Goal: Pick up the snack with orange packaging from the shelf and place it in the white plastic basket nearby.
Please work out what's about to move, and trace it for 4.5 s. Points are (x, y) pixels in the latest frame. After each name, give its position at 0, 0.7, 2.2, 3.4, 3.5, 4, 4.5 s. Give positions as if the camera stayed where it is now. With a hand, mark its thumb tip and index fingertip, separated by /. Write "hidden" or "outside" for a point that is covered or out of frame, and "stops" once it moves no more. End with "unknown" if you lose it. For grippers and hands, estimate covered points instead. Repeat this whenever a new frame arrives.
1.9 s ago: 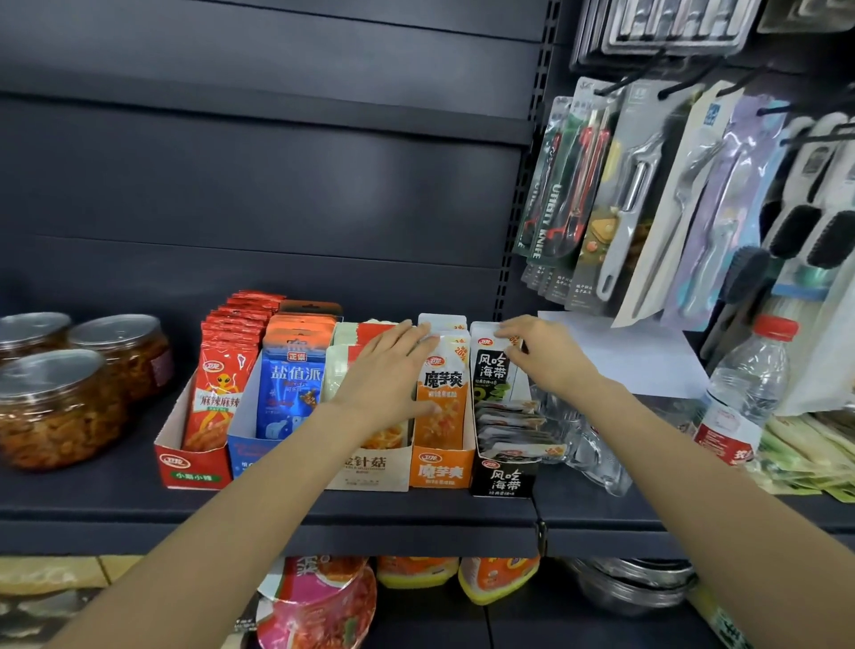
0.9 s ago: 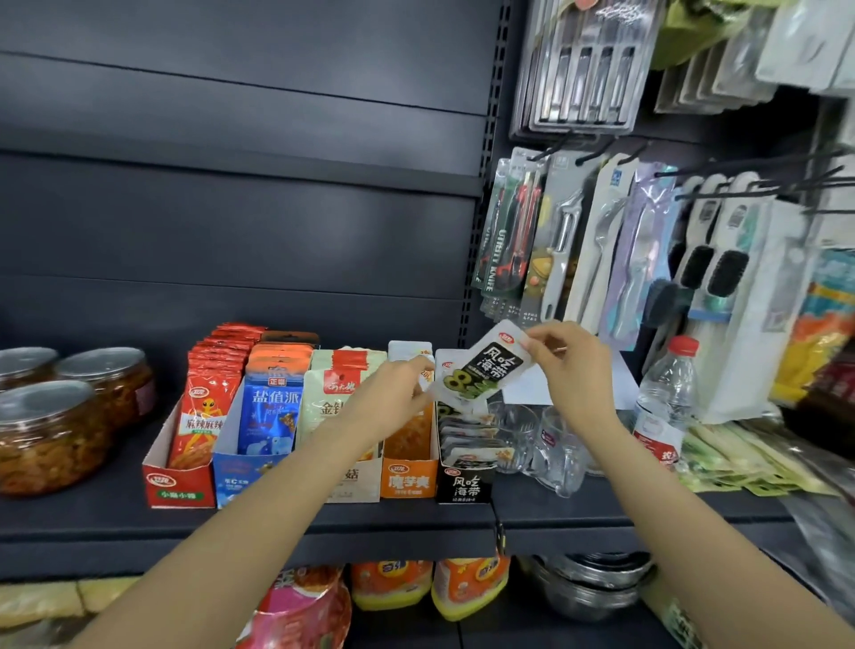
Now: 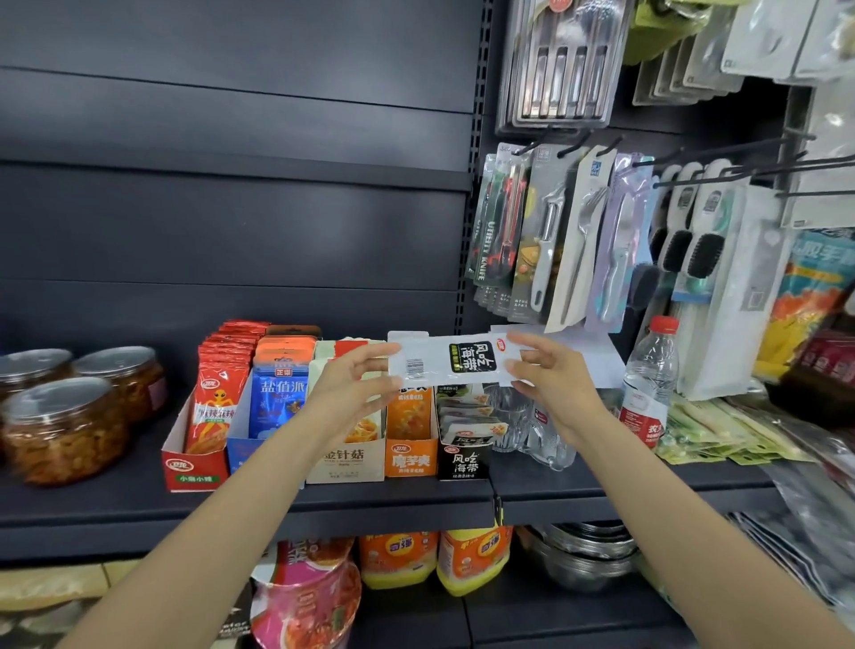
white and black kelp snack packet: hidden hidden (452, 373) (466, 363) stops
left hand: (400, 381)/(402, 347) (400, 367)/(408, 351) (407, 386)/(406, 337) (403, 387)/(403, 342) (404, 388)/(405, 344) (438, 370)/(447, 354) (442, 357)/(449, 341)
right hand: (504, 363)/(503, 338) (518, 356)/(507, 336) (464, 346)/(454, 328) (483, 324)/(487, 326) (485, 327)/(489, 327) (490, 325)/(493, 328) (491, 324)/(483, 323)

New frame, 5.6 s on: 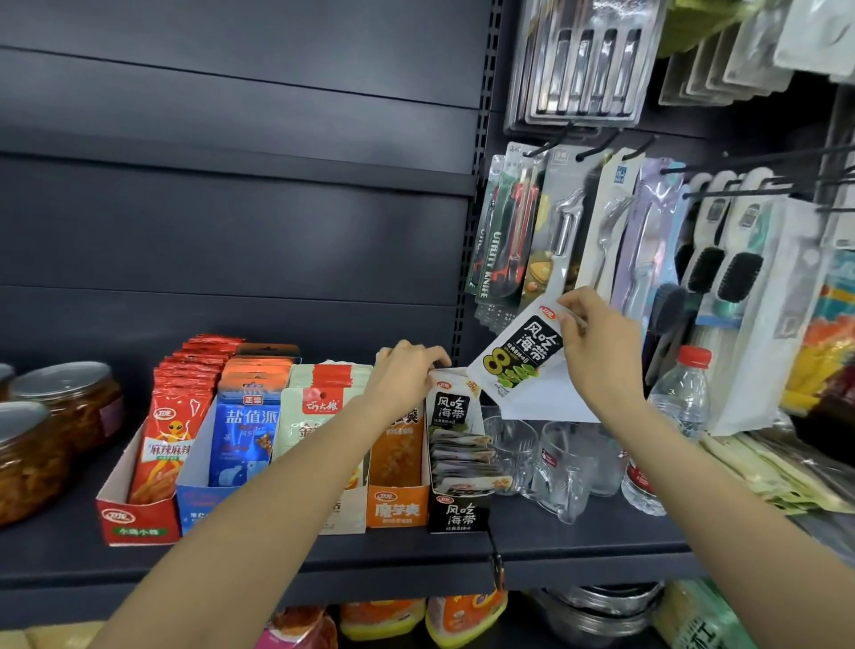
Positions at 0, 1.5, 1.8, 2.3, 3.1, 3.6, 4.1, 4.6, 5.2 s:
white and black kelp snack packet: (521, 351) (499, 356) (483, 355) (480, 374) (483, 364) (461, 425) hidden hidden hidden
left hand: (431, 369)/(449, 357) (436, 341)/(440, 365) (420, 357)/(428, 358) (419, 390)/(420, 333) (413, 361)/(419, 347) (409, 395)/(416, 362) (403, 392)/(409, 351) stops
right hand: (569, 308)/(559, 304) (557, 328)/(555, 326) (541, 342)/(535, 340) (537, 385)/(531, 351) (529, 337)/(522, 349) (472, 404)/(461, 407) (460, 371)/(450, 346) (460, 376)/(462, 372) (455, 365)/(463, 369)

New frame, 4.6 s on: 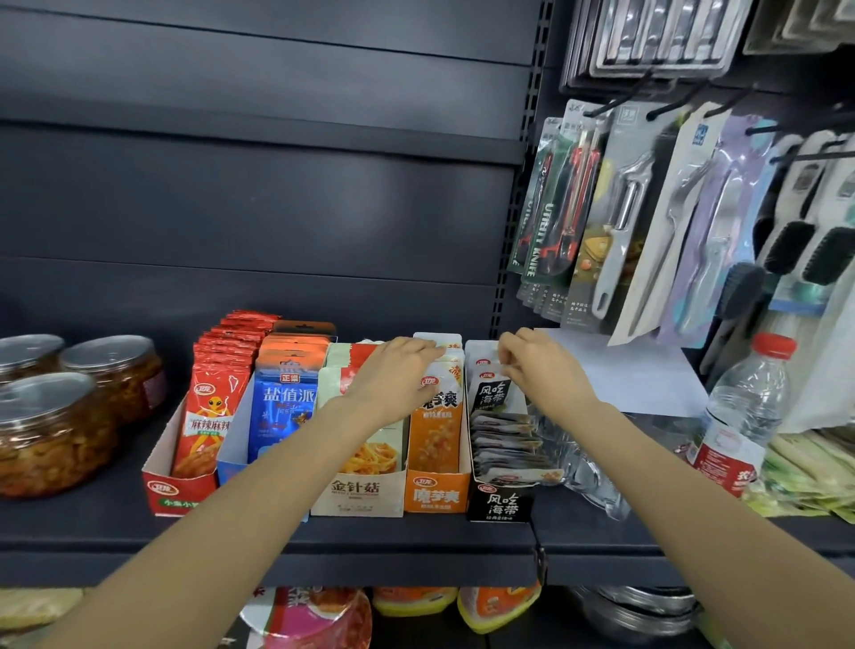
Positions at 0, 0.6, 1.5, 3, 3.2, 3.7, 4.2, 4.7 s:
white and black kelp snack packet: (490, 391) (492, 389) (519, 339) (529, 343) (538, 348) (511, 398) hidden hidden
left hand: (442, 376)/(448, 332) (441, 377)/(448, 333) (446, 332)/(461, 349) (439, 335)/(455, 345) (453, 357)/(456, 343) (444, 399)/(444, 339) stops
right hand: (504, 360)/(505, 356) (498, 349)/(507, 354) (581, 319)/(568, 318) (593, 328)/(586, 331) (601, 317)/(592, 323) (523, 364)/(513, 362) (499, 383)/(491, 362) (493, 357)/(487, 340)

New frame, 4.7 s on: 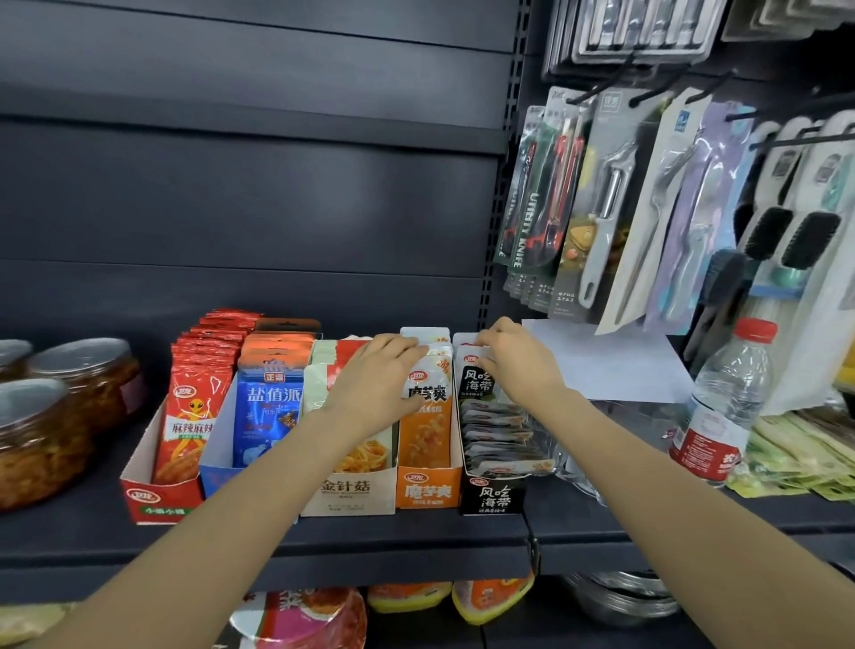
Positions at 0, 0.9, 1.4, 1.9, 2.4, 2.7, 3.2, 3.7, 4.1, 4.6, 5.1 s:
white and black kelp snack packet: (477, 379) (508, 336) (498, 332) (506, 360) (489, 353) (508, 332) (489, 391) hidden hidden hidden hidden
white and black kelp snack packet: hidden hidden hidden hidden hidden hidden hidden (476, 372) (476, 372) (483, 377) (504, 330)
left hand: (431, 388)/(431, 329) (440, 338)/(442, 330) (444, 353)/(443, 328) (441, 368)/(432, 297) (424, 365)/(419, 336) (424, 336)/(432, 334) (433, 384)/(428, 329) (428, 373)/(426, 330) (428, 374)/(425, 331) (426, 375)/(424, 327) (432, 320)/(434, 340)
right hand: (482, 350)/(475, 333) (563, 292)/(551, 297) (594, 326)/(565, 305) (566, 360)/(575, 315) (572, 358)/(551, 333) (576, 312)/(567, 312) (511, 353)/(504, 365) (497, 345)/(485, 332) (485, 353)/(470, 326) (495, 333)/(493, 336) (566, 302)/(566, 302)

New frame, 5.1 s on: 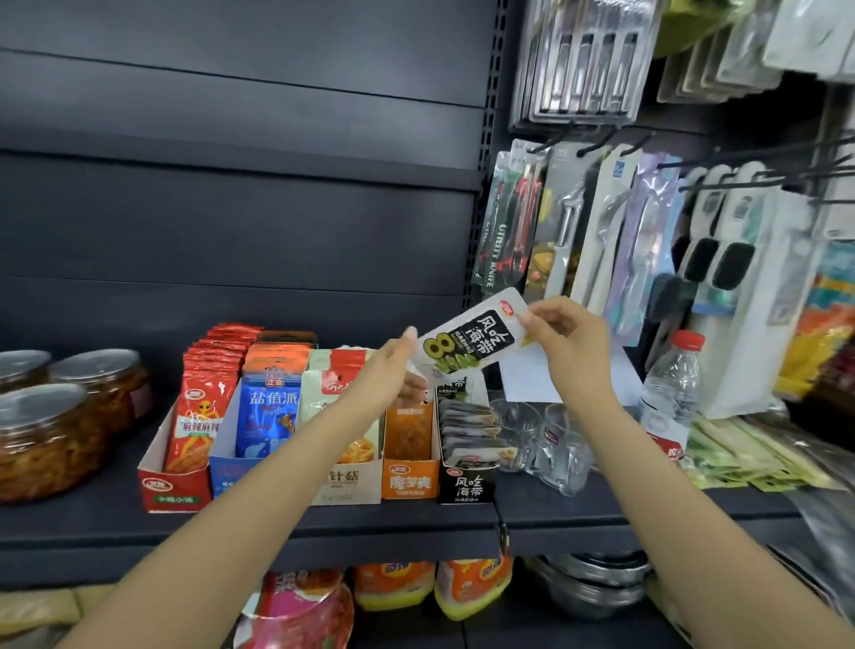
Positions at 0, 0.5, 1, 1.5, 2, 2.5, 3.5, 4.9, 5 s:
white and black kelp snack packet: (473, 337) (465, 359) (463, 361) (471, 355) (480, 360) (463, 401) hidden hidden hidden
left hand: (413, 329)/(415, 347) (415, 374)/(413, 336) (413, 376)/(412, 332) (405, 349)/(404, 338) (416, 386)/(417, 339) (409, 400)/(413, 346) (411, 397)/(413, 348) (402, 395)/(400, 338) (400, 392)/(398, 332)
right hand: (522, 314)/(521, 314) (537, 359)/(519, 347) (527, 378)/(519, 335) (528, 348)/(527, 348) (505, 328)/(502, 327) (473, 382)/(460, 386) (473, 338)/(466, 340) (515, 386)/(514, 344) (514, 388)/(512, 345)

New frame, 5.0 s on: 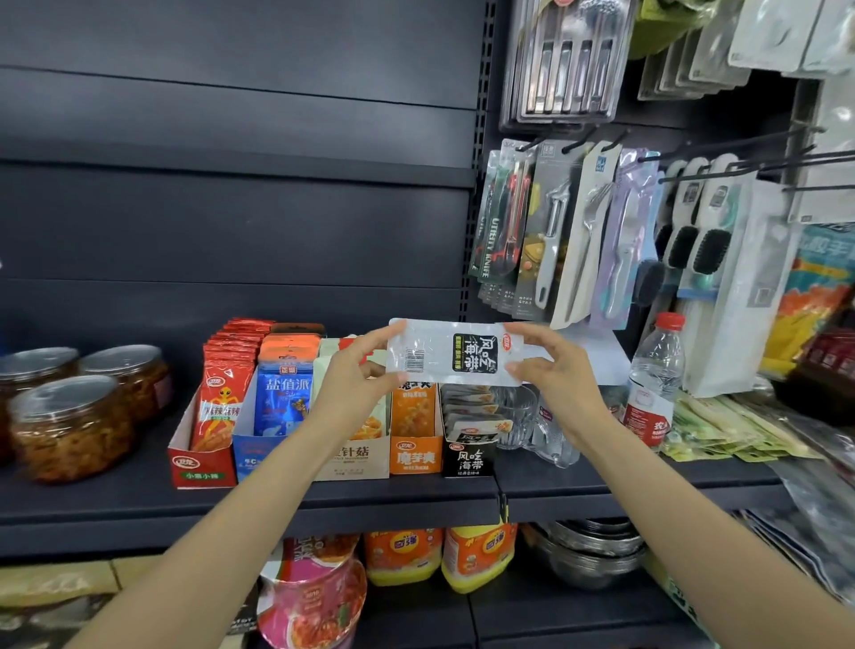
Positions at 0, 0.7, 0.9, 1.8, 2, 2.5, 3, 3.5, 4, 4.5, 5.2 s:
white and black kelp snack packet: (456, 352) (463, 336) (478, 344) (460, 375) hidden hidden hidden hidden hidden hidden hidden
orange konjac snack packet: (414, 408) (414, 408) (414, 408) (414, 408) (414, 408) (420, 400) (445, 347) (455, 337) (454, 345) (446, 347) (435, 368)
left hand: (405, 371)/(401, 317) (401, 340)/(407, 336) (413, 359)/(408, 325) (403, 385)/(395, 329) (390, 386)/(375, 326) (382, 390)/(369, 329) (396, 356)/(385, 332) (408, 341)/(414, 344) (401, 352)/(391, 312) (391, 353)/(383, 319) (362, 388)/(361, 341)
right hand: (508, 365)/(505, 326) (510, 321)/(506, 326) (511, 313)/(507, 315) (457, 358)/(455, 361) (430, 345)/(422, 336) (414, 359)/(417, 360) (471, 315)/(473, 320) (521, 313)/(514, 307) (509, 351)/(508, 316) (513, 350)/(494, 320) (457, 331)/(455, 334)

